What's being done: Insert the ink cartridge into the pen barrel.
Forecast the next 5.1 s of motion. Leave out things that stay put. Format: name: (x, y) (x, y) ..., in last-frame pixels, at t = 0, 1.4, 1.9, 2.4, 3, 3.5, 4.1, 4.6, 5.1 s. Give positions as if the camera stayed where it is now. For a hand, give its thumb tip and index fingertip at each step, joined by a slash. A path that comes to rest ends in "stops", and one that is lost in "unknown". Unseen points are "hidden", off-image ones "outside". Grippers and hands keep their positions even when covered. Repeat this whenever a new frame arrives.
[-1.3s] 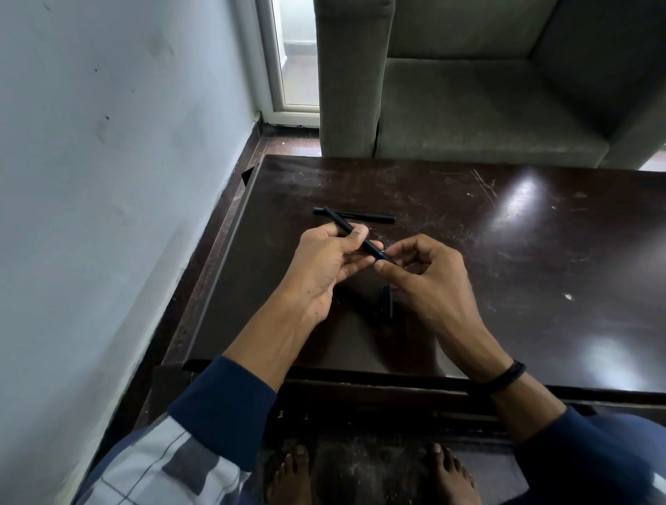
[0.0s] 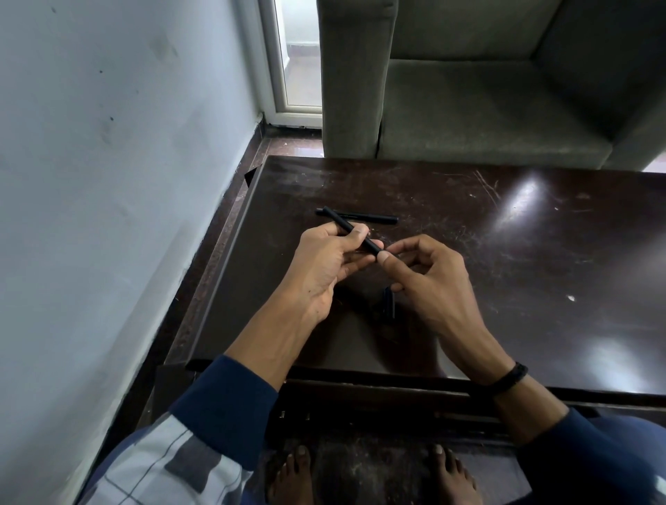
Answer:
black pen barrel: (350, 230) (350, 230) (352, 230) (349, 229) (350, 229) (349, 229) (329, 216) (322, 212) (343, 224)
black and blue pen tip section: hidden hidden hidden (387, 256) hidden hidden (377, 245) (370, 241) (386, 254)
left hand: (362, 230)/(371, 231) (363, 232)/(370, 233) (365, 232)/(371, 233) (361, 230)/(368, 231) (363, 230)/(370, 231) (362, 230)/(369, 231) (339, 215)/(345, 215) (333, 211)/(337, 210) (354, 223)/(359, 223)
right hand: (381, 251)/(387, 249) (384, 251)/(387, 254) (382, 256)/(386, 254) (379, 262)/(387, 255) (385, 250)/(383, 257) (384, 255)/(387, 257) (409, 227)/(398, 249) (421, 220)/(406, 241) (397, 247)/(397, 246)

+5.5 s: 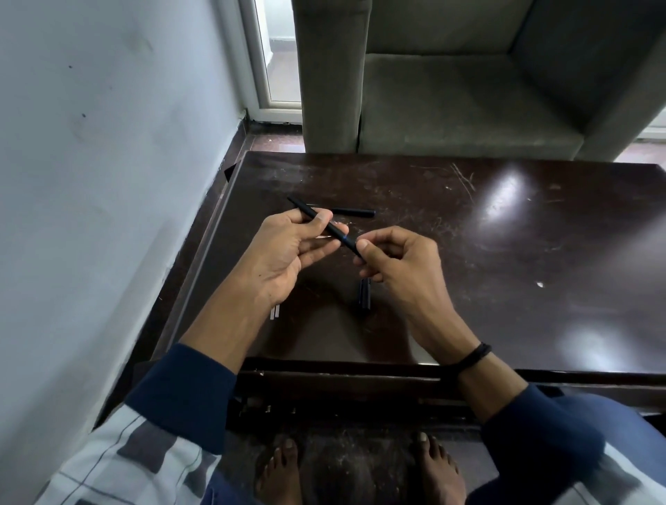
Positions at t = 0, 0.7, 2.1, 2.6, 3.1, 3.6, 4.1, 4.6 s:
black pen barrel: (317, 219) (315, 222) (305, 247) (307, 246) (306, 246) (305, 246) (292, 241) (248, 226)
black and blue pen tip section: (354, 248) (348, 254) hidden hidden hidden hidden (343, 277) (354, 290)
left hand: (327, 217)/(334, 217) (326, 224)/(333, 225) (317, 245)/(324, 243) (319, 244)/(327, 243) (320, 244)/(327, 242) (317, 243)/(324, 241) (301, 239)/(309, 236) (259, 221)/(260, 219)
right hand: (362, 242)/(358, 243) (343, 263)/(346, 256) (339, 272)/(343, 264) (343, 260)/(346, 261) (342, 261)/(346, 258) (344, 257)/(346, 259) (343, 271)/(344, 260) (354, 282)/(349, 273)

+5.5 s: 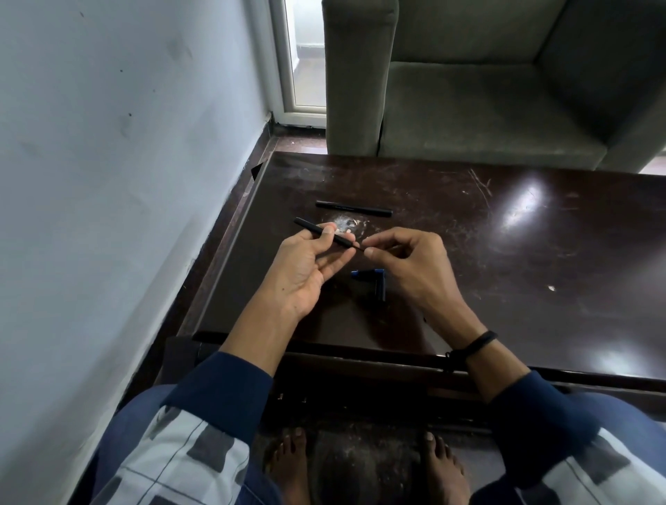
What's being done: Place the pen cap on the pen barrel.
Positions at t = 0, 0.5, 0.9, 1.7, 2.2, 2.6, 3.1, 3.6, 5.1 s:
black pen barrel: (325, 232) (287, 217) (293, 217) (264, 205) (265, 205) (272, 207) (315, 221) (323, 226) (297, 217)
used thin ink cartridge: (361, 248) (435, 218) (471, 279) (436, 281) (436, 281) (436, 281) hidden hidden hidden
blue ink cartridge: (297, 276) (297, 276) (297, 276) (297, 276) (308, 269) (346, 254) hidden hidden (322, 226)
left hand: (334, 230)/(341, 229) (297, 213)/(302, 212) (303, 214)/(306, 213) (275, 202)/(278, 200) (278, 201)/(280, 201) (286, 204)/(288, 204) (327, 218)/(331, 217) (333, 226)/(340, 224) (309, 215)/(313, 215)
right hand: (367, 249)/(364, 242) (464, 213)/(471, 193) (478, 245)/(473, 217) (327, 293)/(316, 271) (326, 293)/(310, 283) (336, 293)/(319, 287) (357, 241)/(353, 238) (351, 247)/(354, 241) (345, 229)/(348, 228)

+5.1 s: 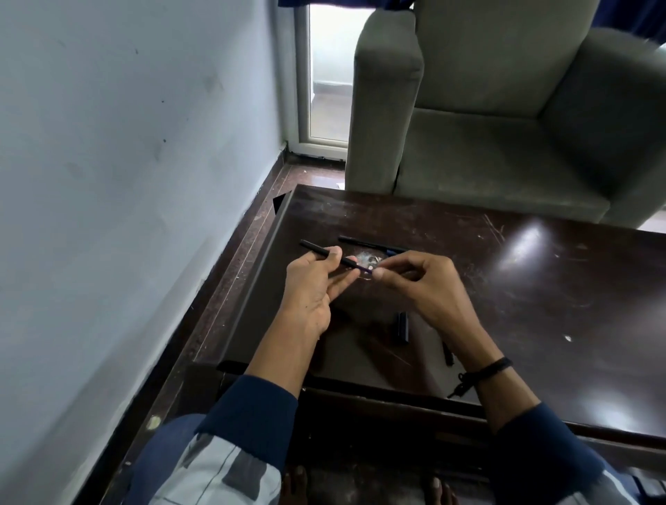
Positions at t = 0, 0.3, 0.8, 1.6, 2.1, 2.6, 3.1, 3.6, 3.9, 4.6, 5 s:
black and blue pen tip section: (393, 253) (396, 255) (392, 265) (393, 273) (393, 271) (393, 273) (382, 274) (379, 275) (379, 275) (383, 274) (384, 275)
left hand: (341, 253)/(344, 253) (331, 247)/(335, 246) (337, 248)/(342, 247) (328, 246)/(334, 244) (331, 247)/(336, 247) (331, 248)/(337, 247) (347, 253)/(351, 253) stops
right hand: (377, 270)/(380, 269) (404, 262)/(405, 252) (398, 267)/(399, 266) (397, 277)/(391, 266) (397, 275)/(392, 265) (399, 277)/(395, 268) (387, 279)/(383, 269) (387, 275)/(380, 269) (383, 279)/(382, 271) (375, 274)/(381, 272) (375, 276)/(381, 270)

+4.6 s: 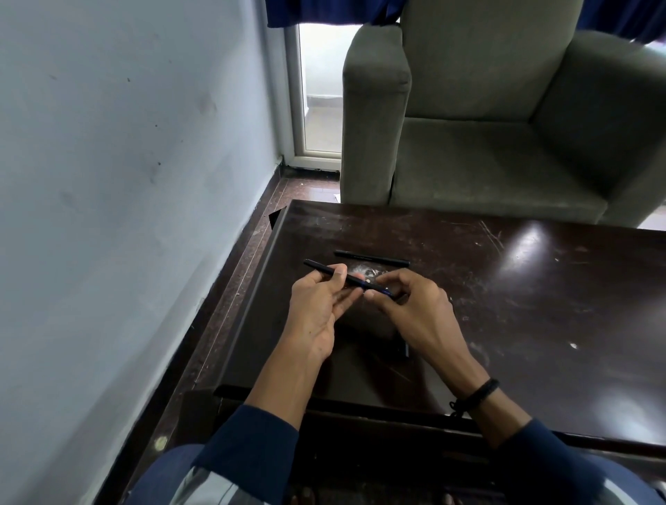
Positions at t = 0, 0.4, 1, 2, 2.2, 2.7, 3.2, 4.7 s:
black pen barrel: (333, 273) (334, 273) (333, 273) (337, 273) (338, 272) (336, 272) (338, 272) (352, 272)
black and blue pen tip section: (379, 288) (381, 290) (374, 288) (379, 290) (380, 290) (382, 290) (384, 293) (402, 265)
left hand: (344, 270)/(349, 271) (344, 270)/(348, 270) (346, 271)/(351, 272) (349, 272)/(356, 273) (350, 271)/(357, 271) (348, 270)/(355, 272) (350, 271)/(357, 270) (362, 269)/(369, 266)
right hand: (370, 289)/(376, 287) (370, 292)/(377, 285) (378, 286)/(379, 294) (374, 287)/(378, 291) (378, 277)/(381, 298) (369, 286)/(376, 287) (366, 293)/(373, 283) (400, 265)/(392, 261)

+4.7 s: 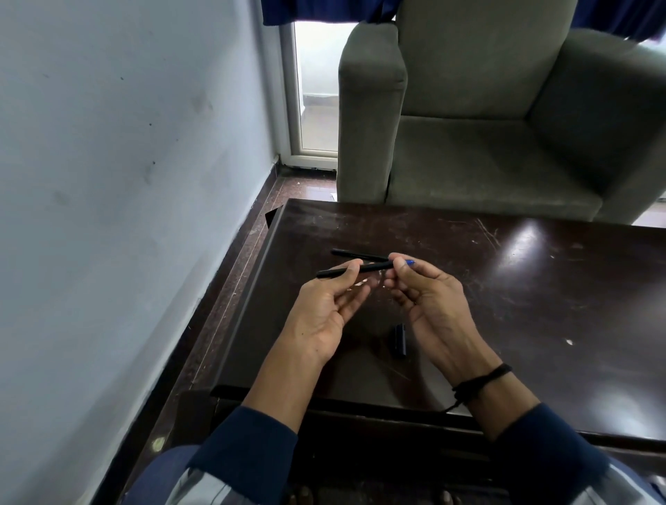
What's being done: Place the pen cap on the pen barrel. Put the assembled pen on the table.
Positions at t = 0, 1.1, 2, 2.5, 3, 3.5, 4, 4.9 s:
black pen barrel: (349, 271) (483, 340) (450, 321) (384, 282) (355, 270) (356, 272) (362, 276) (351, 266)
black and blue pen tip section: (399, 263) hidden (457, 280) (424, 266) (393, 257) (395, 260) hidden hidden
black pen cap with blue clip: (400, 340) (400, 340) (400, 340) (400, 340) (400, 337) (430, 257) (406, 264) (387, 268)
left hand: (358, 268)/(365, 264) (363, 277)/(371, 278) (362, 277)/(371, 277) (377, 277)/(381, 277) (340, 273)/(346, 271) (341, 274)/(347, 271) (348, 277)/(352, 275) (322, 260)/(311, 247)
right hand: (396, 263)/(389, 259) (453, 288)/(467, 293) (443, 270)/(453, 286) (421, 258)/(421, 263) (385, 328)/(394, 315) (442, 249)/(445, 248) (416, 258)/(419, 257) (401, 272)/(398, 266)

